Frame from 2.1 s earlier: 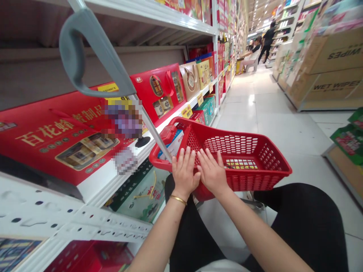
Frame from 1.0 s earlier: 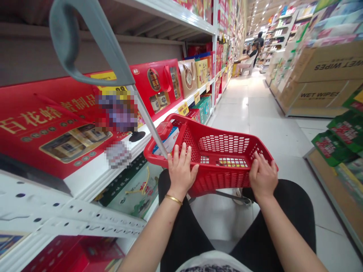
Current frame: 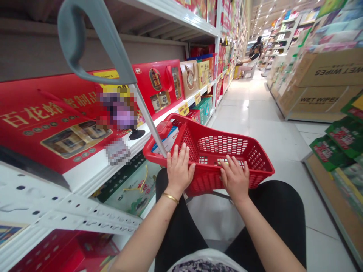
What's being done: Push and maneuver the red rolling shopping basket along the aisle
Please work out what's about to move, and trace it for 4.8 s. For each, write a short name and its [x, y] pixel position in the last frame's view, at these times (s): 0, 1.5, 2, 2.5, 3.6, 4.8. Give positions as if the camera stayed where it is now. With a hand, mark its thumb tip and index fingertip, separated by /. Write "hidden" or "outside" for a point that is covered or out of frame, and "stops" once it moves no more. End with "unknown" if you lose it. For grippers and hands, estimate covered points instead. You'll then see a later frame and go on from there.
red rolling shopping basket: [211, 156] [215, 156] [230, 160] [233, 165] [209, 163] [204, 158]
left hand: [194, 162]/[190, 147] [195, 164]/[192, 151] [207, 160]/[204, 160] [194, 145]/[198, 147] [179, 185]/[179, 171] [195, 183]/[195, 168]
right hand: [222, 169]/[219, 159] [224, 161]/[225, 152] unknown

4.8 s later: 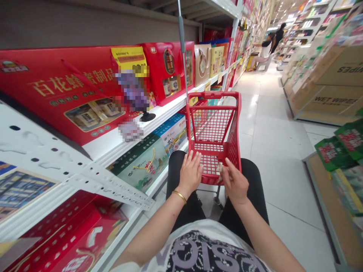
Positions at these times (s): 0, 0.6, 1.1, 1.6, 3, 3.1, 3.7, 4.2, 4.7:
left hand: [203, 165]/[203, 152] [198, 165]/[196, 149] [211, 176]/[205, 153] [211, 184]/[205, 163] [208, 163]/[208, 148] [210, 164]/[209, 150] stops
right hand: [221, 169]/[223, 157] [200, 170]/[197, 158] [215, 168]/[214, 161] [217, 175]/[216, 175] [206, 170]/[205, 166] [207, 170]/[205, 167] [216, 171]/[211, 160] [214, 168]/[213, 156] [212, 169]/[213, 157]

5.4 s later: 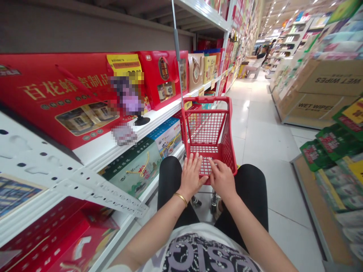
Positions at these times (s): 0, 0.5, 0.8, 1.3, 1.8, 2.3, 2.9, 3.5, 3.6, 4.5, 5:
right hand: [212, 171]/[208, 160] [205, 173]/[204, 161] [207, 172]/[207, 160] [220, 171]/[220, 161] [219, 172]/[218, 162] [222, 171]/[221, 162] [217, 171]/[218, 159] [223, 171]/[224, 159] [220, 171]/[221, 160] [219, 172]/[214, 162] [213, 176]/[208, 168]

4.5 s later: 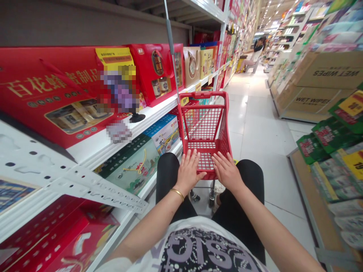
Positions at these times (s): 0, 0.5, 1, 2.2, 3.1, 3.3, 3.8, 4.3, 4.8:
red rolling shopping basket: [205, 139] [205, 139] [205, 137] [204, 138] [206, 139] [214, 137] [219, 138] [225, 139] [219, 137]
left hand: [207, 172]/[200, 154] [207, 172]/[199, 154] [207, 173]/[198, 153] [207, 172]/[198, 153] [208, 168]/[207, 162] [195, 156]/[198, 156] [198, 152]/[193, 139] [199, 156]/[188, 137] [199, 158]/[188, 138]
right hand: [215, 167]/[210, 157] [210, 171]/[205, 163] [201, 169]/[197, 160] [226, 160]/[223, 150] [215, 157]/[211, 154] [206, 157]/[202, 154] [200, 151]/[198, 146] [200, 152]/[197, 141] [191, 151]/[191, 147]

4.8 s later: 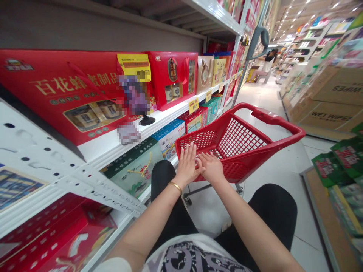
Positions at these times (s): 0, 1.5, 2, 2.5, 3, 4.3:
red rolling shopping basket: [230, 148] [235, 156] [235, 154] [241, 159] stops
left hand: [207, 168]/[196, 146] [197, 171]/[190, 148] [195, 168]/[188, 146] [195, 168]/[191, 148] [195, 167]/[190, 148] [202, 168]/[198, 151]
right hand: [198, 160]/[198, 155] [206, 161]/[206, 150] [201, 162]/[200, 154] [193, 166]/[191, 158] [204, 165]/[204, 158] [203, 166]/[200, 158]

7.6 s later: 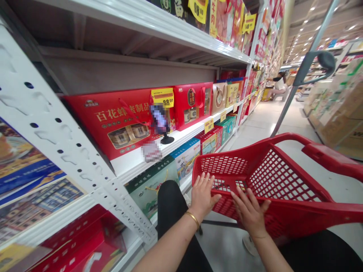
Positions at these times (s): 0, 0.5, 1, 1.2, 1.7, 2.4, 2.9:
left hand: [223, 199]/[215, 177] [222, 199]/[214, 177] [221, 203]/[209, 173] [222, 202]/[212, 173] [221, 202]/[206, 173] [223, 200]/[213, 174] [222, 197]/[213, 175]
right hand: [238, 201]/[234, 193] [225, 191]/[221, 181] [218, 194]/[213, 184] [226, 195]/[224, 185] [229, 201]/[223, 191] [221, 196]/[219, 186] [264, 193]/[261, 181]

